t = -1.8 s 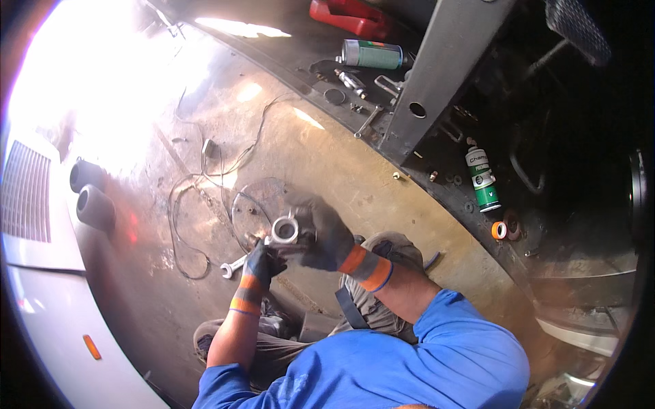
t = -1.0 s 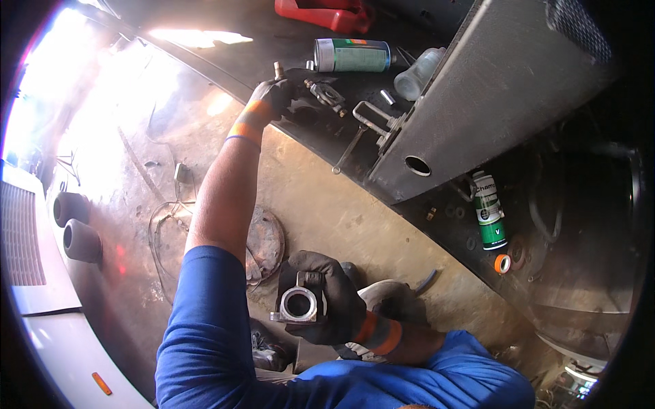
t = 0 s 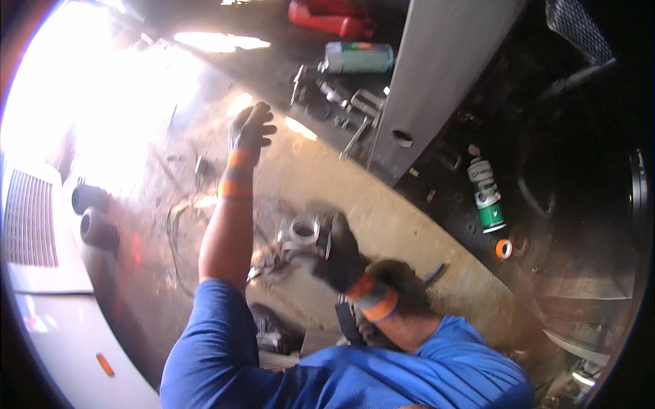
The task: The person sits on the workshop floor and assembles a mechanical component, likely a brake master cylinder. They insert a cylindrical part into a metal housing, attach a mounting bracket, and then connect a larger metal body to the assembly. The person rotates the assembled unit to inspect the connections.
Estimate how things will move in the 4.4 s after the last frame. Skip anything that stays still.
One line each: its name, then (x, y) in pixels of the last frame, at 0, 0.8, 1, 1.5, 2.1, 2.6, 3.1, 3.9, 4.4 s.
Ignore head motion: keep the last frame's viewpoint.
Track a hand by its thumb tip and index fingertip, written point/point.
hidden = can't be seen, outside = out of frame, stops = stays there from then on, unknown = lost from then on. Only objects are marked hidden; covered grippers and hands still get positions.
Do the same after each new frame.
metal valve housing with mounting bracket: (305, 231) (255, 320) (255, 319) (281, 330) (316, 355) (343, 344) (355, 323) (273, 296) (246, 313)
left hand: (262, 111)/(269, 117) (231, 310)/(258, 296) (229, 316)/(257, 307) (261, 321)/(292, 327) (317, 320)/(354, 339) (326, 308)/(372, 333) (325, 305)/(378, 307) (257, 307)/(250, 278) (251, 320)/(254, 297)
right hand: (293, 252)/(297, 211) (260, 347)/(238, 294) (279, 337)/(265, 286) (313, 371)/(300, 321) outside/(314, 360) outside/(355, 335) (381, 357)/(367, 301) (323, 280)/(288, 278) (315, 318)/(280, 314)

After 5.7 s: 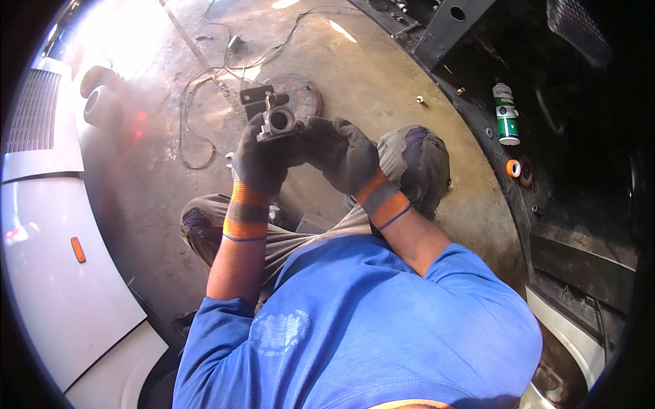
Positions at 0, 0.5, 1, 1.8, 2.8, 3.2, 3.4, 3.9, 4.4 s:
metal valve housing with mounting bracket: (276, 118) (302, 140) (433, 149) (412, 150) (461, 138) (461, 142) (487, 135) (502, 133) (493, 119)
left hand: (272, 126)/(281, 113) (328, 169)/(320, 140) (382, 195)/(388, 171) (403, 181)/(401, 165) (387, 175)/(398, 170) (391, 174)/(402, 170) (384, 168)/(394, 166) (364, 156)/(375, 158) (357, 156)/(365, 157)
right hand: (342, 122)/(315, 120) (347, 115)/(314, 117) (457, 126)/(426, 121) (416, 138)/(434, 105) (489, 123)/(470, 101) (480, 127)/(475, 103) (503, 124)/(508, 116) (496, 124)/(532, 116) (487, 112)/(523, 103)

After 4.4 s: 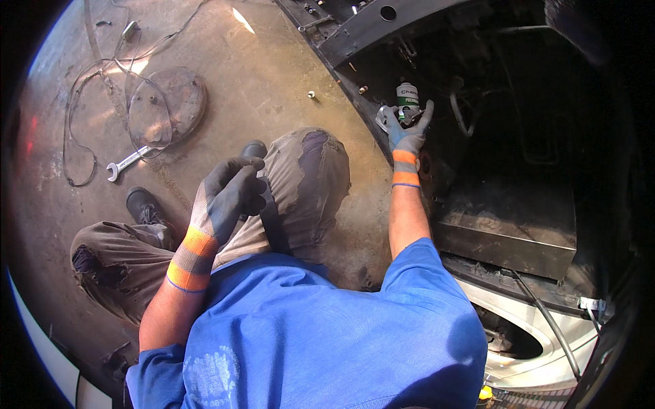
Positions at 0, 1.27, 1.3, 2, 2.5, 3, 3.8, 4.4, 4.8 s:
metal valve housing with mounting bracket: (394, 118) (310, 186) (308, 187) (309, 196) (299, 180) (157, 155) (157, 158) (164, 162) (165, 166)
small black rubber seal disc: hidden hidden hidden hidden hidden hidden hidden (360, 119) (291, 152)
left hand: (248, 167)/(256, 166) (312, 219)/(303, 156) (311, 220)/(302, 157) (308, 223)/(299, 162) (303, 220)/(280, 158) (161, 165)/(149, 132) (169, 170)/(148, 135) (176, 174)/(156, 141) (172, 181)/(154, 149)
right hand: (389, 110)/(429, 103) (351, 142)/(317, 139) (348, 145)/(313, 140) (356, 146)/(316, 144) (351, 143)/(323, 138) (381, 102)/(376, 105) (376, 104)/(382, 110) (374, 115)/(360, 119) (300, 145)/(291, 155)

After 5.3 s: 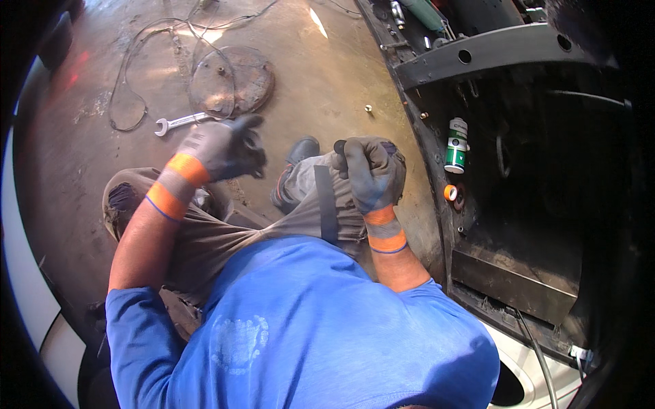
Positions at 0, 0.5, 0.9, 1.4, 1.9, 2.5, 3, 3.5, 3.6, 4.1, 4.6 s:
metal valve housing with mounting bracket: (249, 146) (290, 177) (290, 182) (294, 189) (287, 172) (291, 185) (291, 187) stops
small black rubber seal disc: (340, 147) (294, 148) (291, 143) (311, 136) (317, 131) (314, 134) (308, 136) stops
left hand: (261, 169)/(256, 122) (286, 201)/(295, 148) (283, 206)/(295, 160) (280, 211)/(301, 153) (283, 195)/(300, 128) (288, 205)/(304, 133) (279, 205)/(300, 135) (278, 204)/(296, 146) (279, 202)/(297, 142) (284, 202)/(302, 138) (276, 205)/(299, 139)
right hand: (349, 145)/(343, 151) (299, 159)/(301, 148) (291, 154)/(295, 135) (319, 131)/(305, 131) (330, 125)/(316, 127) (329, 131)/(306, 133) (327, 133)/(312, 134) (319, 140)/(304, 138) (316, 139)/(306, 140) (321, 141)/(305, 137) (324, 135)/(312, 135)

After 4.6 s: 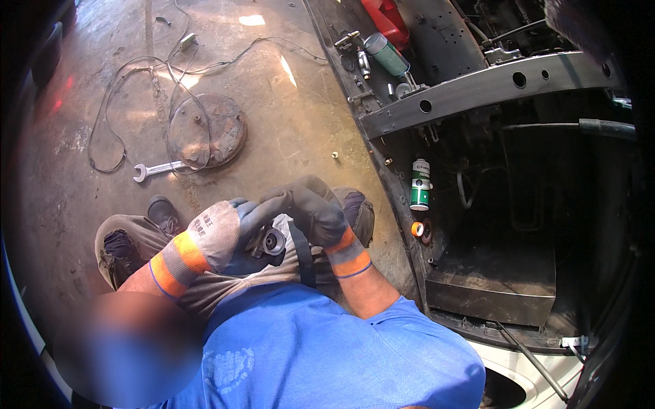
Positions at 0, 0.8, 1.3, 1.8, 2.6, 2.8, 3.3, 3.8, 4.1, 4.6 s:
metal valve housing with mounting bracket: (272, 242) (272, 223) (274, 225) (272, 226) (265, 211) (265, 220) (260, 219) stops
small black rubber seal disc: (288, 197) (296, 176) (284, 180) (288, 178) (317, 197) (316, 209) (303, 216) stops
left hand: (263, 256)/(282, 197) (265, 242)/(281, 178) (265, 243)/(280, 177) (268, 241)/(285, 177) (268, 226)/(256, 149) (274, 229)/(257, 153) (271, 226)/(251, 152) (267, 229)/(257, 159) (267, 225)/(261, 170) (269, 220)/(259, 170)
right hand: (302, 192)/(292, 192) (305, 174)/(296, 172) (290, 177)/(283, 178) (303, 172)/(298, 167) (329, 201)/(317, 166) (324, 212)/(317, 176) (309, 221)/(301, 183) (306, 222)/(298, 188) (306, 219)/(297, 188) (305, 213)/(293, 186)

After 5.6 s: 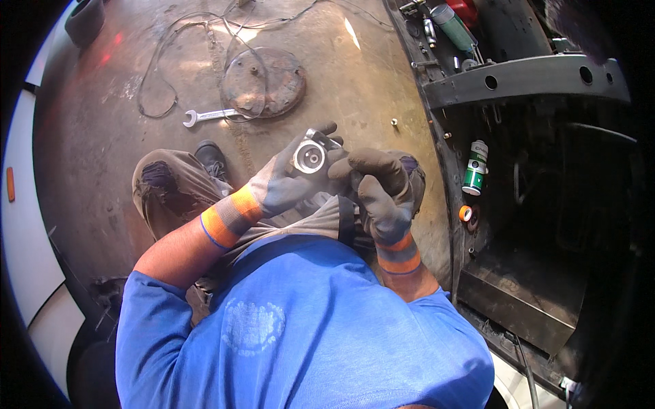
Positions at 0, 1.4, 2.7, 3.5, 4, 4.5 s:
metal valve housing with mounting bracket: (312, 157) (313, 149) (281, 155) (291, 154) (290, 164) (288, 166)
small black rubber seal disc: (356, 180) (355, 143) (360, 133) (348, 119) (342, 131) (339, 132)
left hand: (331, 178)/(330, 127) (309, 162)/(308, 105) (266, 91)/(290, 118) (288, 122)/(293, 106) (288, 120)/(311, 130) (280, 99)/(322, 124)
right hand: (361, 181)/(352, 158) (362, 142)/(355, 126) (365, 132)/(361, 116) (354, 117)/(344, 104) (349, 128)/(340, 113) (349, 129)/(338, 115)

